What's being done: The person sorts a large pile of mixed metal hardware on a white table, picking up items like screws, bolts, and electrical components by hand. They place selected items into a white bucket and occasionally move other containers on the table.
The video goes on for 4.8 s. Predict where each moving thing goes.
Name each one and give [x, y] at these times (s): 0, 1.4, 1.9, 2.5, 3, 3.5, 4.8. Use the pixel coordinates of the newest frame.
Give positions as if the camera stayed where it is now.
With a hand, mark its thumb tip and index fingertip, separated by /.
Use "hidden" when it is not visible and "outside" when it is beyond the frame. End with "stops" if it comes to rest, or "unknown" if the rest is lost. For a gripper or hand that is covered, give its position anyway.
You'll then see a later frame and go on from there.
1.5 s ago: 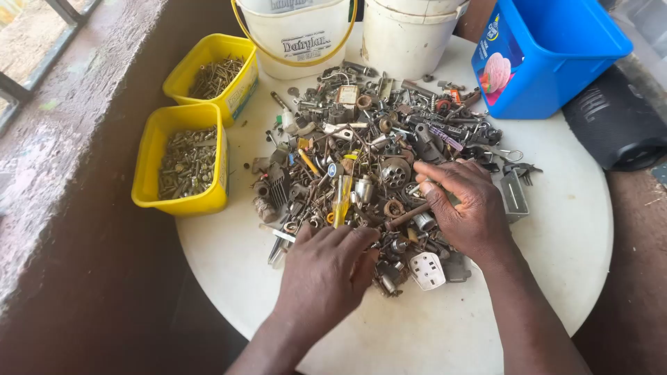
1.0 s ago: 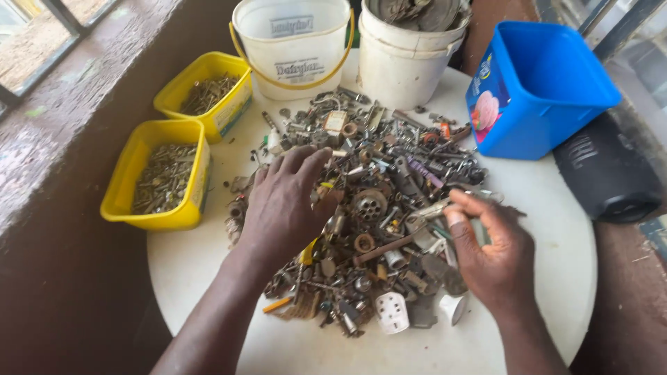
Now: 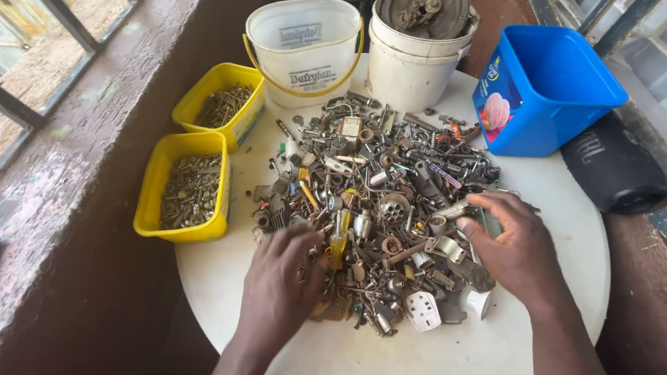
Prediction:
yellow-handled screwdriver: [339, 242] [361, 219] [356, 216] stops
long rusty rod: [409, 251] [409, 251] [409, 251] [409, 251] [409, 251] [409, 251] [426, 228]
left hand: [324, 259]/[319, 237] [367, 264]/[366, 238] [345, 241]/[351, 229] [390, 284]/[382, 246] [377, 294]/[378, 262] [375, 289]/[371, 270] [337, 277]/[339, 261]
right hand: [465, 222]/[466, 198] [413, 175]/[421, 165] [426, 182]/[426, 173] [533, 251]/[529, 239] [495, 276]/[492, 265] [426, 271]/[423, 239] [434, 232]/[427, 210]

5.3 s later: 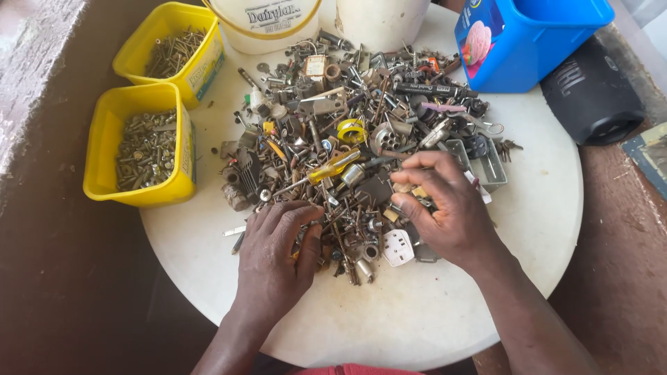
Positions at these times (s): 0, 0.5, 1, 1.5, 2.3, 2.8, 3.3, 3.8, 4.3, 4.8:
silver pipe fitting: hidden [423, 173] [423, 173] [414, 177] [383, 215] [375, 224] [373, 226] [371, 229] [370, 238] [373, 238]
round rusty cap: hidden hidden [365, 239] [343, 221] [337, 213] [344, 223] [349, 226] [349, 226] [354, 229] [354, 230]
left hand: [316, 227]/[320, 214] [334, 236]/[340, 223] [368, 250]/[367, 217] [341, 229]/[346, 222] [332, 224]/[343, 197] [343, 232]/[353, 207] [350, 235]/[356, 204] [348, 236]/[352, 202] [344, 242]/[350, 195] [351, 245]/[356, 200]
right hand: [397, 197]/[396, 178] [391, 216]/[389, 213] [361, 269]/[378, 200] [417, 189]/[418, 178] [382, 230]/[377, 201] [376, 238]/[367, 208] [369, 240]/[364, 208] [363, 243]/[353, 209] [360, 244]/[346, 215] [362, 245]/[355, 224]

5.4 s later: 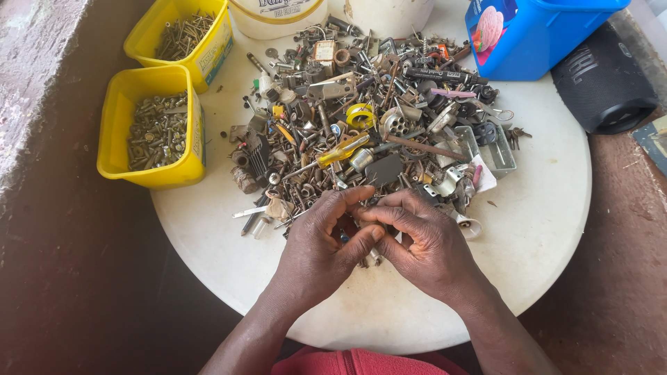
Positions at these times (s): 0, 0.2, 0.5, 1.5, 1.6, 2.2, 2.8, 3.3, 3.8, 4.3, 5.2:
silver pipe fitting: [388, 227] [392, 202] [397, 167] [411, 74] [410, 73] [407, 68] hidden hidden hidden hidden [404, 85]
left hand: [377, 230]/[371, 191] [377, 229]/[374, 193] [377, 222]/[379, 194] [367, 59]/[379, 46] [380, 57]/[388, 45] [375, 66]/[374, 60] [377, 69]/[374, 61] [373, 70]/[372, 63] [376, 67]/[375, 62] [373, 68]/[371, 61] [366, 68]/[367, 63]
right hand: [370, 233]/[359, 213] [369, 233]/[361, 212] [375, 226]/[362, 208] [410, 78]/[396, 67] [402, 74]/[391, 60] [400, 78]/[394, 66] [400, 75]/[390, 70] [402, 78]/[391, 73] [405, 76]/[390, 69] [403, 75]/[390, 70] [411, 87]/[384, 84]

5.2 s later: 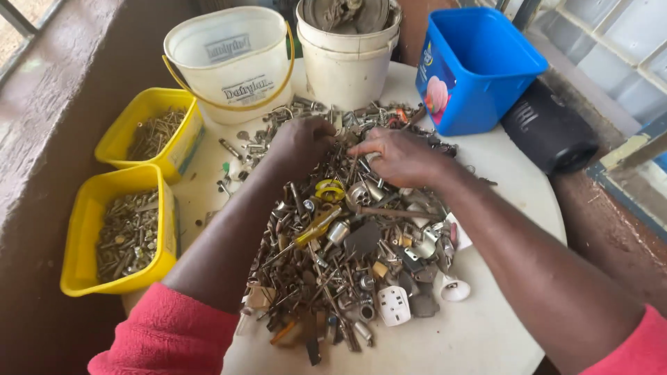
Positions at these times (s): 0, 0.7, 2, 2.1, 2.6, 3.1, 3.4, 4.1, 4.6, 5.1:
purple plastic bowl: hidden hidden outside outside [549, 253] stops
silver pipe fitting: [372, 157] [384, 173] hidden hidden hidden [465, 304] [405, 228] [415, 188] hidden hidden
metal bracket with holes: [308, 176] [308, 176] [308, 176] [308, 176] [308, 176] [308, 176] [308, 176] [308, 176] [311, 172] [364, 221]
left hand: [334, 143]/[335, 138] [334, 146]/[336, 134] outside/[192, 374] outside/[244, 329] [511, 220]/[495, 199] [335, 236]/[326, 200] [293, 243]/[294, 214] [284, 192]/[292, 179] [305, 186]/[310, 166] [351, 229]/[357, 219]
right hand: [379, 159]/[354, 157] [385, 168]/[364, 156] [342, 339]/[319, 323] [374, 357]/[348, 341] [627, 243]/[623, 224] [458, 311]/[451, 285] [408, 233]/[397, 220] [400, 188]/[390, 174] [378, 220]/[372, 204] [365, 228]/[357, 198]

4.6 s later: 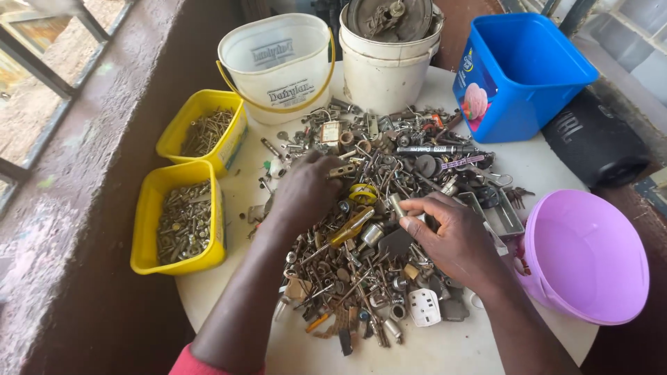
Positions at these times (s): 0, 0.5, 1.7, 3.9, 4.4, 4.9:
white Dairyland bucket with yellow handle: [277, 68] [277, 68] [271, 136] [231, 338] outside [237, 352]
yellow tub of short bolts: [179, 218] [179, 218] [179, 218] [179, 218] [185, 238] [227, 154]
yellow tub of long screws: [204, 130] [204, 130] hidden [288, 97] stops
metal bracket with holes: [342, 170] [393, 219] [468, 208] outside outside outside
left hand: [338, 183]/[343, 164] [381, 225]/[387, 217] [226, 229]/[221, 218] [268, 127]/[256, 115] [223, 190]/[213, 191] [277, 135]/[260, 140]
right hand: [406, 218]/[401, 203] [394, 225]/[388, 197] [463, 216]/[469, 208] outside outside outside

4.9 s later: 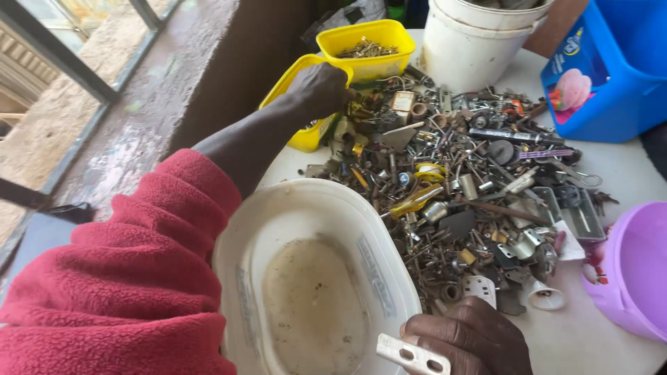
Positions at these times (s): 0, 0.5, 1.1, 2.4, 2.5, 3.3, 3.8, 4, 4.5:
white Dairyland bucket with yellow handle: [313, 283] [287, 256] [229, 197] [227, 185] stops
yellow tub of short bolts: [297, 104] [314, 98] stops
yellow-handled screwdriver: [413, 202] [413, 202] [413, 202] [478, 199] [501, 192] [468, 228] [474, 240] stops
silver pipe fitting: hidden hidden [377, 142] [259, 203] stops
metal bracket with holes: [413, 356] [362, 264] hidden [269, 221] [269, 221] [269, 221] [269, 221] [269, 221] hidden
right hand: [414, 357]/[410, 336] [364, 292]/[375, 275] [329, 160]/[322, 163] [471, 209]/[489, 208] [494, 202]/[511, 190] [477, 197]/[478, 195] unknown

